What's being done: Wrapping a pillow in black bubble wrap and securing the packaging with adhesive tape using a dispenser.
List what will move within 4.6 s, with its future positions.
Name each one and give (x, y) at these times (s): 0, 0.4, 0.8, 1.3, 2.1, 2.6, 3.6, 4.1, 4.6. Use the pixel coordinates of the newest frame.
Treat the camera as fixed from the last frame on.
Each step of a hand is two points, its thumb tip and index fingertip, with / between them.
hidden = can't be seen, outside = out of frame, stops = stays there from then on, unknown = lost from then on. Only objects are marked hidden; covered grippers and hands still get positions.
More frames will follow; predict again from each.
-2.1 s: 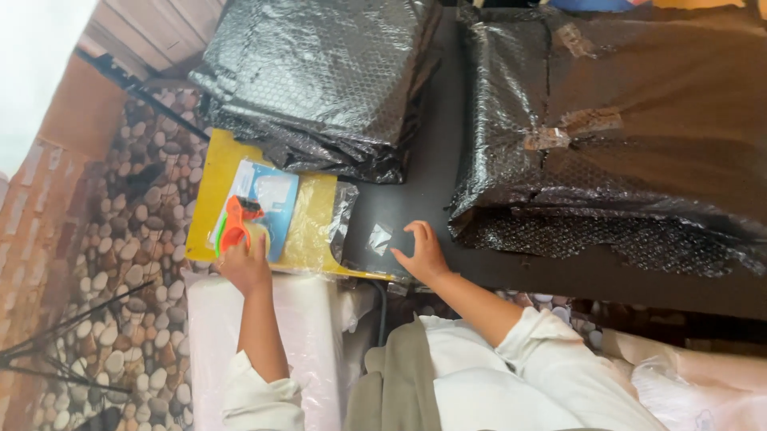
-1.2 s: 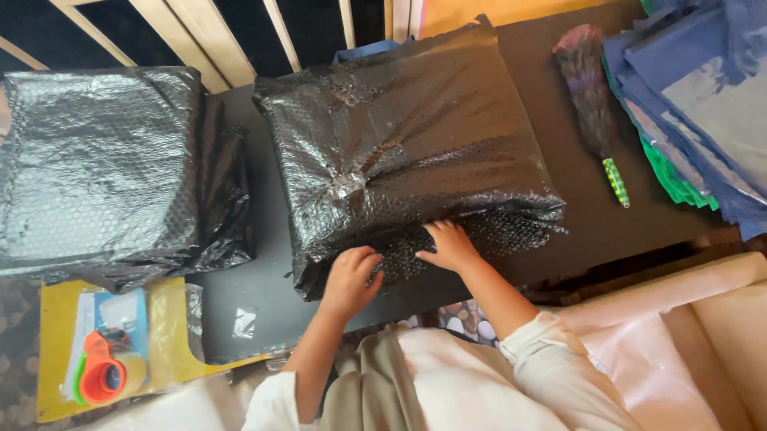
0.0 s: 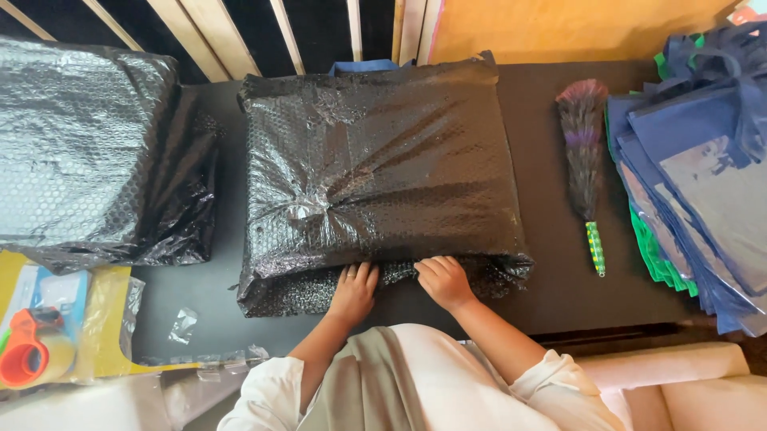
left hand: (372, 294)/(377, 265) (370, 295)/(369, 254) (370, 291)/(369, 252) (364, 284)/(369, 268) (373, 269)/(372, 272) (374, 264)/(373, 266) (370, 246)/(367, 242) (371, 246)/(366, 242) (369, 257)/(366, 247)
right hand: (423, 269)/(416, 267) (417, 266)/(415, 265) (407, 273)/(398, 258) (394, 263)/(389, 259) (394, 276)/(394, 276) (396, 260)/(397, 259) (406, 270)/(401, 259) (395, 261)/(410, 256) (397, 249)/(399, 237)

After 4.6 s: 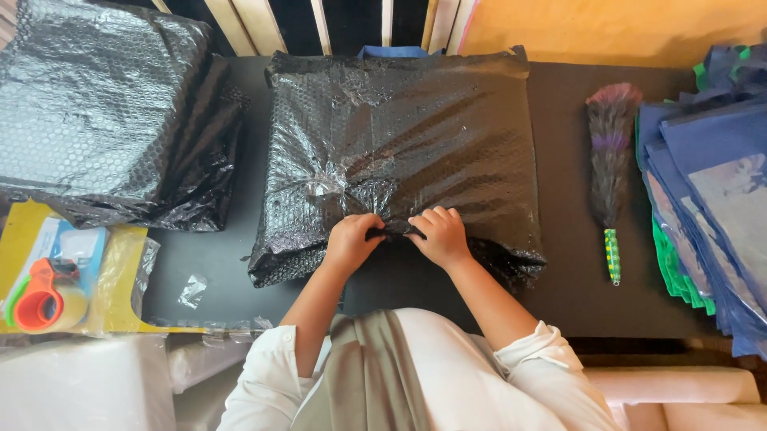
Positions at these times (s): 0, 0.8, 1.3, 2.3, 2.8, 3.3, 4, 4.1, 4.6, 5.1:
strip of clear tape: (261, 323) (261, 323) (254, 330) (368, 295) hidden hidden hidden hidden (410, 231) (424, 211)
left hand: (381, 238)/(379, 228) (224, 353)/(216, 360) (262, 342)/(262, 344) (366, 290)/(358, 284) (396, 240)/(395, 239) (393, 236)/(394, 225) (389, 234)/(391, 218) (387, 236)/(392, 215) (398, 235)/(400, 219) (324, 224)/(300, 197)
right hand: (409, 234)/(412, 222) (408, 235)/(412, 223) (408, 234)/(411, 223) (408, 235)/(412, 221) (410, 233)/(414, 220) (408, 233)/(414, 220) (401, 231)/(415, 214) (402, 227)/(415, 213) (404, 231)/(403, 218) (485, 221)/(505, 195)

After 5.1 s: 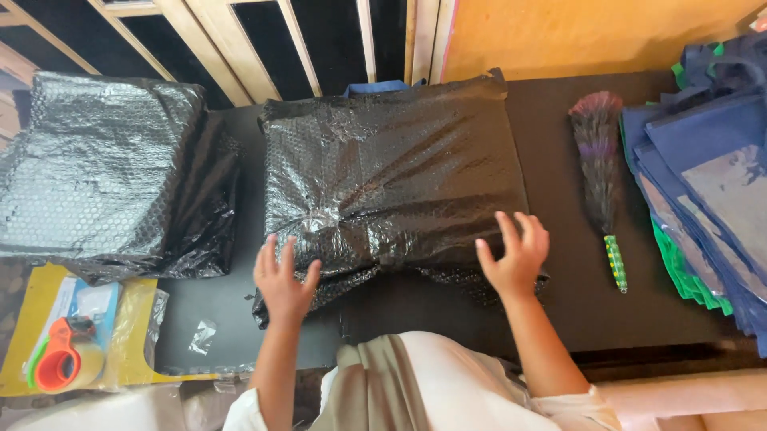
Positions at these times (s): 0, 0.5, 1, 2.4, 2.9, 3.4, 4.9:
pillow wrapped in black bubble wrap: (395, 183) (408, 173) (425, 175) (422, 173) stops
left hand: (320, 263)/(295, 240) (321, 263)/(290, 239) (305, 297)/(295, 286) (343, 293)/(342, 281) (342, 288)/(340, 282) (329, 276)/(322, 270) (317, 262)/(315, 262)
right hand: (477, 245)/(493, 218) (511, 243)/(519, 208) (373, 305)/(355, 284) (338, 292)/(348, 301) (330, 272)/(331, 276) (330, 270)/(329, 270) (343, 272)/(327, 263)

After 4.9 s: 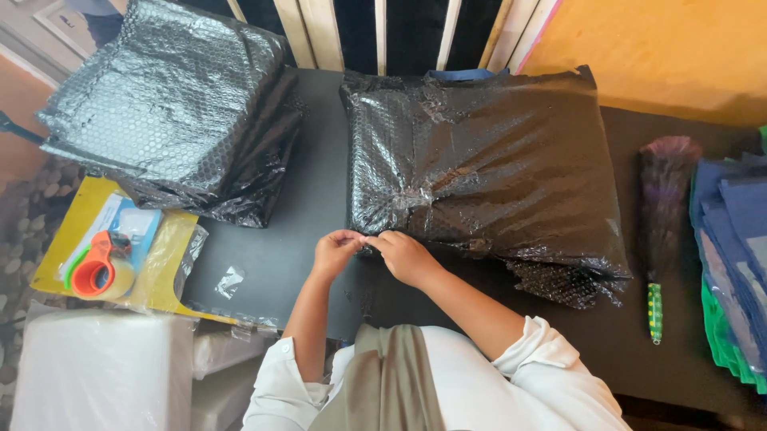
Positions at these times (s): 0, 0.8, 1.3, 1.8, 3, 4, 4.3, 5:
pillow wrapped in black bubble wrap: (482, 170) (480, 176) (483, 175) (487, 174) (487, 167) (488, 164) (482, 164) (464, 173)
strip of clear tape: (266, 326) (266, 326) (261, 331) (256, 335) (363, 246) (371, 241) (371, 241) hidden
left hand: (360, 236)/(357, 236) (262, 350)/(272, 351) (257, 343)/(259, 346) (256, 341)/(254, 346) (367, 247)/(345, 209) (360, 245)/(341, 220) (374, 247)/(344, 223) (466, 300)/(486, 276)
right hand: (385, 253)/(371, 240) (379, 259)/(367, 243) (383, 257)/(369, 244) (388, 251)/(375, 242) (393, 249)/(377, 240) (541, 209)/(551, 194) (610, 243)/(623, 235) (547, 317)/(570, 310)

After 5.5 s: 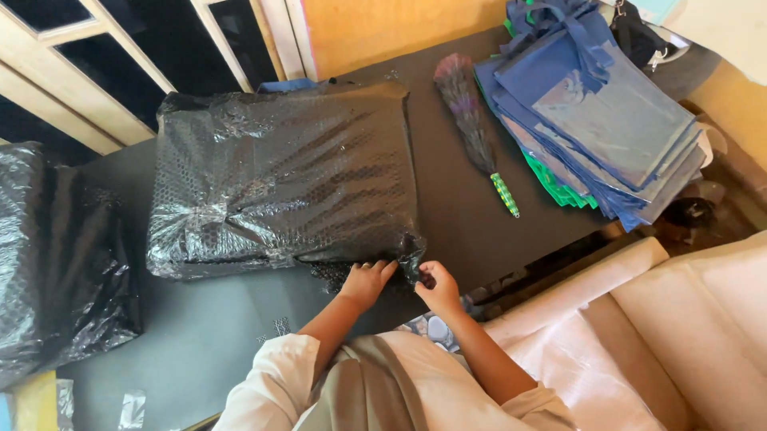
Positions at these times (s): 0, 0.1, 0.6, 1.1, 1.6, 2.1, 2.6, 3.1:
left hand: (378, 279)/(397, 260) (382, 283)/(396, 271) (390, 284)/(392, 281) (391, 270)/(401, 257) (390, 249)/(386, 252) (386, 244)/(388, 238) (384, 234)/(383, 230) (383, 233)/(379, 228)
right hand: (414, 284)/(419, 266) (409, 283)/(411, 263) (395, 293)/(382, 260) (394, 262)/(390, 260) (401, 264)/(402, 259) (402, 242)/(407, 240) (411, 227)/(423, 227) (388, 274)/(384, 247)

